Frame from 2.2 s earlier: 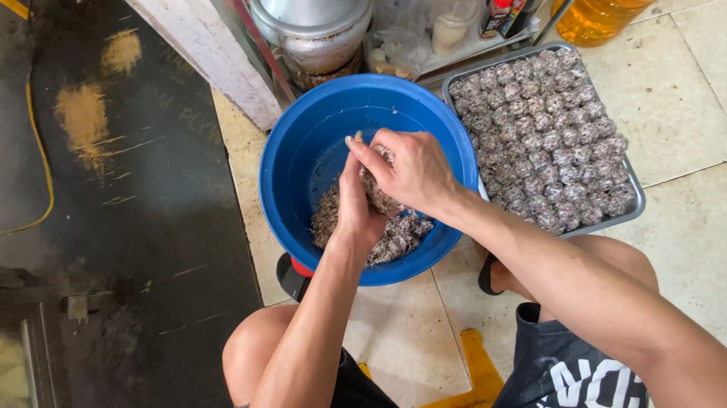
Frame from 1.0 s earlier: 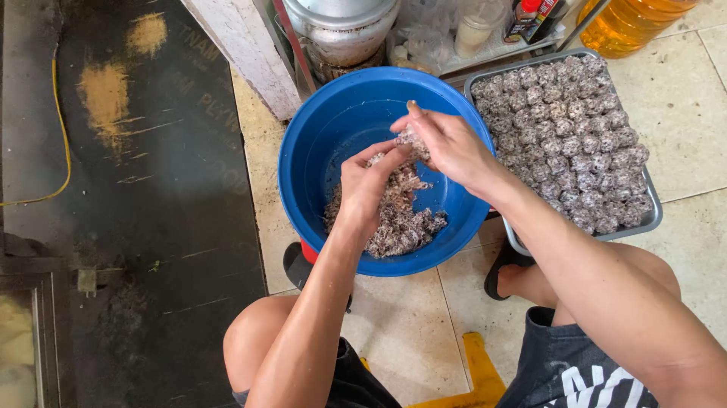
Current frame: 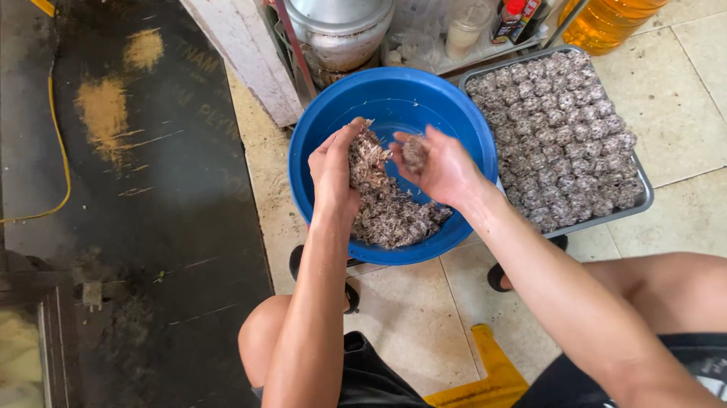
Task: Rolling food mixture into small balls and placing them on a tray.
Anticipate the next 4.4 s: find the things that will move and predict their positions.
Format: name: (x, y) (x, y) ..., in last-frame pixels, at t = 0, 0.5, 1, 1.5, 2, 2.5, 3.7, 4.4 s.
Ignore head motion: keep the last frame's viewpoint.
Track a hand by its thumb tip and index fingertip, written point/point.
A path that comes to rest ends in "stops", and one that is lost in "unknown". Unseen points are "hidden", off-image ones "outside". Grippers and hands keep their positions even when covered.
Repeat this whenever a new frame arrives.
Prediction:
speckled food ball: (413, 153) (429, 175) (547, 177) (672, 174) (637, 162) hidden (630, 158) (630, 158)
speckled food ball: hidden hidden hidden hidden hidden hidden (398, 135) (411, 145)
handful of speckled food mixture: (365, 159) (373, 159) (403, 142) (402, 147) (395, 152) (374, 142) (364, 154) (375, 160)
left hand: (357, 121)/(367, 124) (362, 117)/(375, 121) (402, 103)/(409, 104) (402, 107)/(408, 113) (392, 114)/(400, 117) (352, 118)/(379, 120) (333, 128)/(355, 128) (393, 147)/(394, 142)
right hand: (428, 124)/(399, 136) (431, 146)/(430, 165) (549, 143)/(540, 168) (697, 148)/(676, 164) (636, 161)/(634, 154) (396, 144)/(404, 129) (368, 118)/(370, 128) (415, 112)/(392, 126)

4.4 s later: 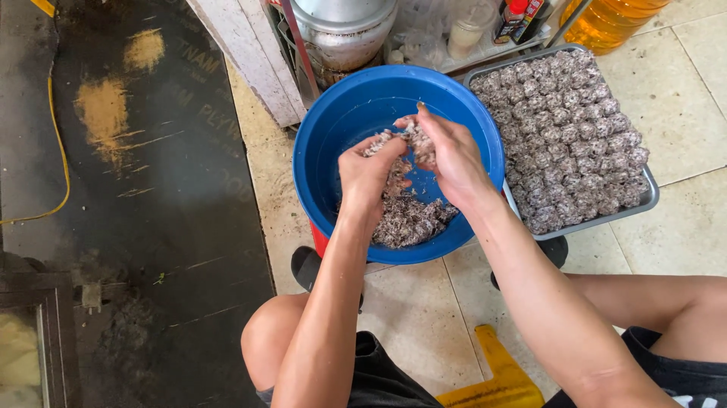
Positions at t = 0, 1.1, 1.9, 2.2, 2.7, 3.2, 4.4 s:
speckled food ball: (421, 142) (432, 164) (430, 167) (445, 167) (637, 164) (614, 186) hidden
handful of speckled food mixture: (385, 156) (371, 151) (373, 151) (377, 150) (395, 147) (406, 150) (378, 179)
left hand: (404, 143)/(404, 139) (377, 122)/(377, 125) (378, 121)/(378, 126) (383, 116)/(383, 125) (404, 112)/(402, 115) (418, 114)/(413, 121) (342, 113)/(378, 153)
right hand: (425, 108)/(402, 123) (438, 133)/(424, 149) (438, 136)/(424, 150) (460, 132)/(444, 147) (650, 143)/(629, 150) (609, 180)/(618, 175) (371, 138)/(378, 147)

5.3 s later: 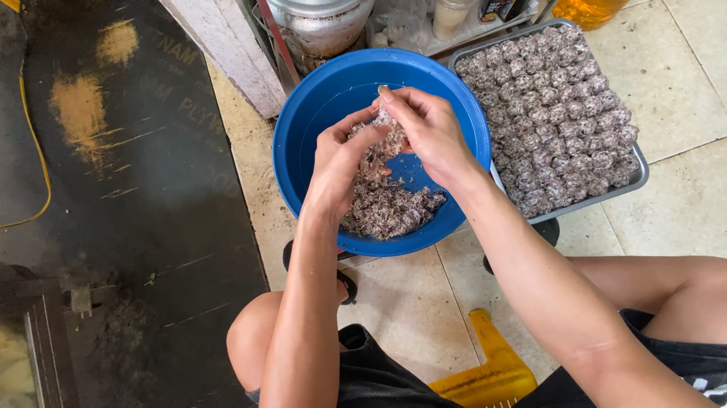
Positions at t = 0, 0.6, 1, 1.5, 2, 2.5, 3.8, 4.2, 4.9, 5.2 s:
speckled food ball: (390, 128) (421, 137) (401, 145) (410, 128) (424, 122) (408, 148) (625, 166) hidden hidden hidden
handful of speckled food mixture: (368, 150) (360, 142) (359, 140) (380, 155) (359, 147) (357, 141) (399, 142) (385, 150) (373, 139) (375, 154)
left hand: (383, 128)/(383, 109) (367, 108)/(370, 111) (362, 106)/(366, 109) (408, 153)/(400, 147) (385, 140)/(382, 136) (380, 117)/(377, 121) (410, 101)/(403, 118) (392, 112)/(386, 119) (339, 101)/(381, 141) (346, 101)/(381, 147)
right hand: (385, 93)/(377, 111) (420, 96)/(410, 105) (413, 120)/(397, 122) (435, 105)/(405, 100) (440, 100)/(420, 104) (420, 120)/(396, 127) (623, 153)/(621, 150) (584, 129)/(580, 110) (363, 124)/(369, 120) (358, 107)/(374, 135)

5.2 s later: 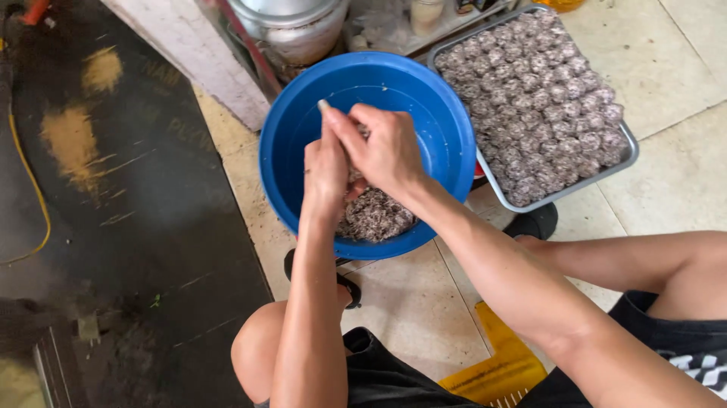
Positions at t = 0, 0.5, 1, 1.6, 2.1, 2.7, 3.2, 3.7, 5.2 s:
speckled food ball: hidden (369, 130) (403, 145) (391, 143) (385, 148) (565, 111) (631, 151) stops
handful of speckled food mixture: (354, 159) (354, 165) (330, 140) (335, 142) (339, 140) (357, 131) (370, 135) (374, 141) (321, 138)
left hand: (318, 109)/(360, 152) (328, 115)/(362, 155) (292, 106)/(337, 136) (308, 98)/(339, 134) (314, 99)/(340, 132) (343, 88)/(361, 118) (361, 94)/(375, 117) (358, 106)/(372, 123) (282, 109)/(333, 109)
right hand: (330, 115)/(351, 141) (331, 120)/(348, 134) (400, 106)/(403, 126) (398, 120)/(387, 128) (395, 127)/(375, 134) (579, 87)/(557, 91) (625, 152)/(634, 145) (450, 120)/(445, 110) (388, 113)/(383, 126)

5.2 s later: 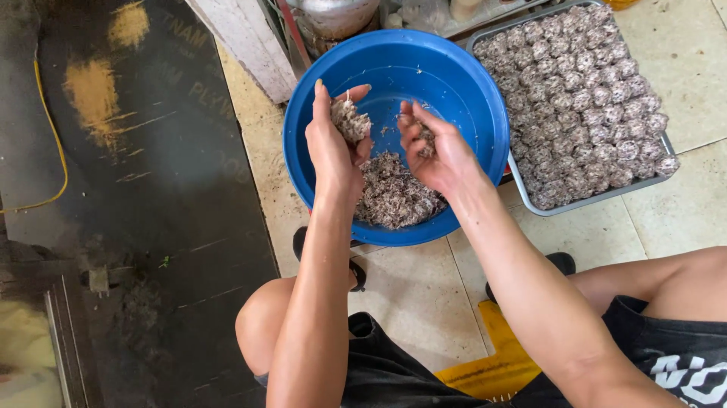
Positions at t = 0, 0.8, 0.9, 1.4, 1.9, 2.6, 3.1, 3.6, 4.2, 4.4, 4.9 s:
speckled food ball: (425, 142) (401, 128) (398, 127) (432, 142) (455, 122) (682, 145) (619, 181) hidden hidden hidden hidden
handful of speckled food mixture: (350, 120) (359, 138) (360, 140) (333, 129) (337, 117) (373, 119) (380, 121) (396, 123) (391, 118) (391, 119) (399, 123)
left hand: (314, 85)/(365, 91) (314, 88)/(369, 114) (332, 97)/(371, 120) (308, 95)/(349, 109) (314, 79)/(353, 93) (359, 79)/(389, 99) (371, 79)/(396, 102) (362, 85)/(395, 96) (369, 124)/(376, 111) (389, 137)/(382, 114) (363, 122)/(367, 114)
right hand: (420, 101)/(413, 113) (397, 89)/(411, 120) (396, 95)/(388, 124) (447, 103)/(426, 125) (491, 88)/(453, 104) (658, 149)/(659, 137) (606, 188)/(621, 169) (445, 120)/(437, 99) (394, 109)/(385, 97) (392, 107)/(383, 100) (400, 110)/(389, 105)

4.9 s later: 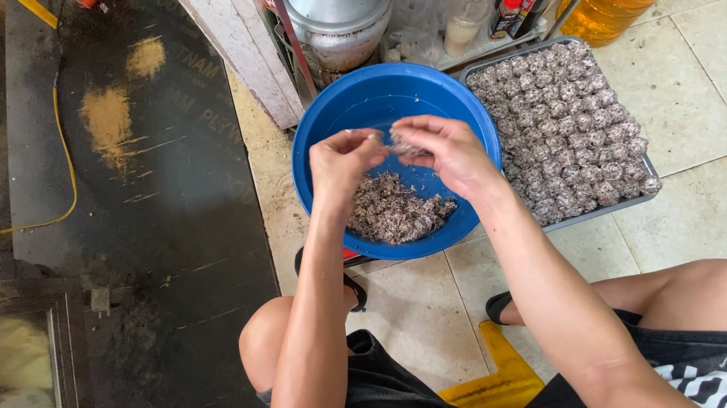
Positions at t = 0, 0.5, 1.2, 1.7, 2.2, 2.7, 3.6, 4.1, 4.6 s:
handful of speckled food mixture: (406, 142) (413, 150) (428, 157) (464, 131) (502, 78) hidden hidden hidden hidden
clump of speckled food mixture: hidden hidden hidden hidden hidden (364, 194) (353, 204) (362, 170) (366, 160)
left hand: (375, 140)/(377, 133) (366, 126)/(367, 124) (363, 120)/(365, 120) (364, 118)/(367, 118) (357, 109)/(356, 120) (301, 126)/(304, 159) (280, 179)/(315, 191) (275, 159)/(307, 166) (333, 128)/(368, 127)
right hand: (407, 129)/(397, 126) (414, 119)/(413, 137) (428, 127)/(429, 149) (464, 98)/(467, 119) (493, 85)/(495, 71) (363, 174)/(366, 166) (359, 226)/(349, 197) (363, 195)/(343, 176) (383, 137)/(375, 116)

